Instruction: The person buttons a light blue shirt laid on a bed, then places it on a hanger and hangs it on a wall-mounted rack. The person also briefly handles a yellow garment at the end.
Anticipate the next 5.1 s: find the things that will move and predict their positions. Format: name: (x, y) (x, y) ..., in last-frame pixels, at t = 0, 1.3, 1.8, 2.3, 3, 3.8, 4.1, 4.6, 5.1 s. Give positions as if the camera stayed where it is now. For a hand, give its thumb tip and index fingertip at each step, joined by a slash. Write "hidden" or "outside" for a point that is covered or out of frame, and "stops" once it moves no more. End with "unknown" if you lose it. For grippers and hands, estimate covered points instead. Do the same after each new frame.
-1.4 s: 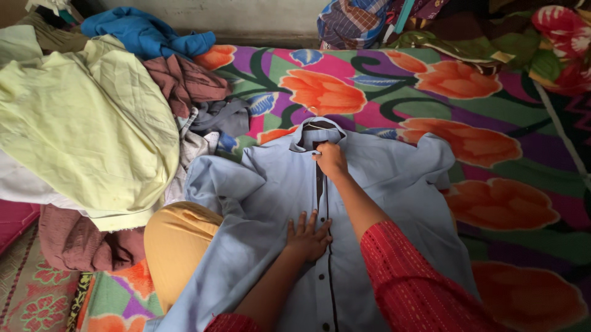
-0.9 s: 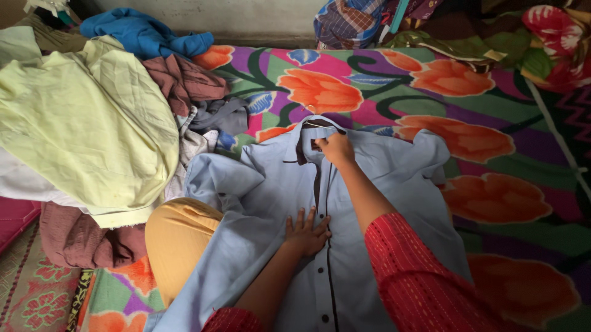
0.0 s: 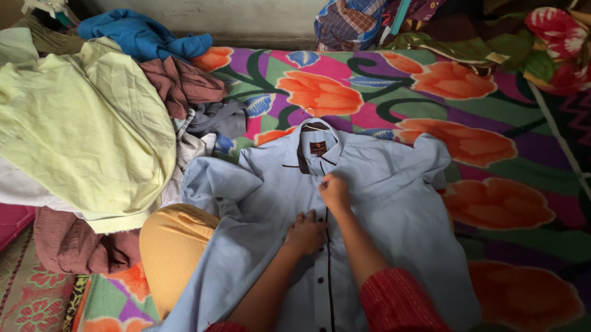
left hand: (324, 232)/(326, 225) (309, 191)/(307, 190) (312, 187)/(312, 187) (313, 188)/(315, 187) (317, 189)/(317, 188) (311, 186)/(311, 187) (311, 188)/(312, 189) (313, 190)/(315, 191) (314, 190)/(317, 190)
right hand: (318, 185)/(324, 180) (321, 186)/(325, 187) (321, 187)/(324, 186) (321, 191)/(321, 186) (320, 192)/(319, 191) stops

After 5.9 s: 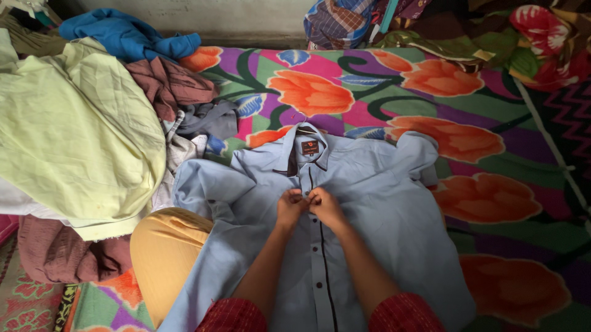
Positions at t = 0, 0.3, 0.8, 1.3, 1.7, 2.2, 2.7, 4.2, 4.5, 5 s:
left hand: (308, 198)/(302, 193) (306, 199)/(299, 196) (306, 198)/(301, 194) (306, 198)/(303, 190) (306, 198)/(304, 191) (306, 198)/(305, 192) (307, 198)/(305, 192) (292, 187)/(290, 180) (293, 187)/(288, 178) (305, 184)/(303, 184)
right hand: (310, 207)/(310, 200) (312, 203)/(309, 198) (313, 201)/(311, 197) (313, 201)/(311, 197) (313, 201)/(310, 198) (313, 201)/(311, 198) (313, 202)/(311, 198) (301, 175)/(304, 166) (307, 184)/(305, 169) (305, 191)/(307, 193)

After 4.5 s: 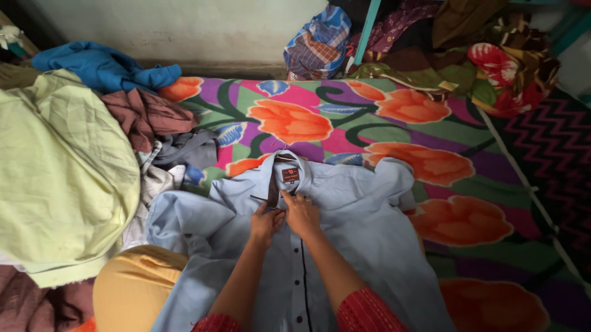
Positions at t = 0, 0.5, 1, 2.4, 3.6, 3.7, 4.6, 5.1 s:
light blue button-up shirt: (296, 260) (296, 261) (300, 270) (299, 273) stops
left hand: (274, 211)/(269, 202) (285, 209)/(283, 208) (276, 251)/(281, 242) (274, 230)/(273, 229) (281, 228)/(276, 226) (283, 227)/(278, 225) (276, 220)/(279, 217) (276, 217)/(277, 217)
right hand: (287, 208)/(285, 193) (286, 216)/(288, 217) (280, 257)/(281, 256) (281, 240)/(281, 235) (290, 219)/(294, 210) stops

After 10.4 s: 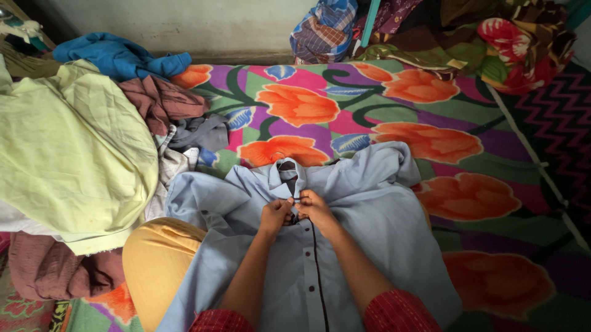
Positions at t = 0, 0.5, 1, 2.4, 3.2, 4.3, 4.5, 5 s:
light blue button-up shirt: (307, 251) (307, 251) (306, 249) (307, 250) (307, 249) (302, 238) (304, 228) (312, 195)
white wire hanger: (285, 163) (285, 163) (285, 163) (285, 163) (285, 163) (282, 163) (299, 139) (341, 69)
left hand: (291, 199)/(289, 210) (282, 193)/(288, 209) (273, 191)/(275, 197) (270, 199)/(270, 184) (270, 193)/(269, 187) (285, 209)/(276, 184) (292, 201)/(285, 178) (299, 194)/(301, 176)
right hand: (296, 205)/(296, 199) (292, 204)/(295, 199) (290, 205)/(295, 208) (292, 201)/(297, 196) (288, 203)/(296, 203) (280, 149)/(283, 155) (304, 123)/(304, 130) (362, 42)/(357, 44)

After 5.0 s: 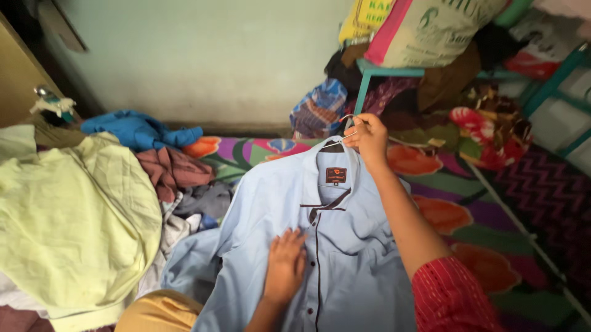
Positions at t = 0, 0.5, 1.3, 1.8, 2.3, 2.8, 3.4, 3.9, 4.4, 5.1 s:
light blue button-up shirt: (314, 254) (331, 237) (322, 220) (329, 216) (330, 224) (320, 221) (329, 222) (326, 225) (325, 233) (320, 233)
white wire hanger: (340, 140) (345, 120) (313, 87) (318, 92) (308, 104) (314, 88) (315, 86) (308, 87) (306, 108) (315, 98)
left hand: (301, 252)/(303, 234) (286, 147)/(279, 145) (265, 119)/(260, 116) (259, 131)/(254, 126) (318, 90)/(317, 82) (334, 63)/(337, 56) (299, 152)/(296, 145) (328, 192)/(309, 180) (328, 199)/(322, 193) (321, 169)/(326, 159)
right hand: (357, 119)/(353, 120) (371, 88)/(363, 87) (385, 130)/(383, 124) (412, 128)/(413, 119) (397, 130)/(400, 124) (390, 129)/(390, 120) (407, 118)/(406, 112) (404, 119)/(406, 114) (397, 132)/(402, 126) (405, 132)/(403, 129)

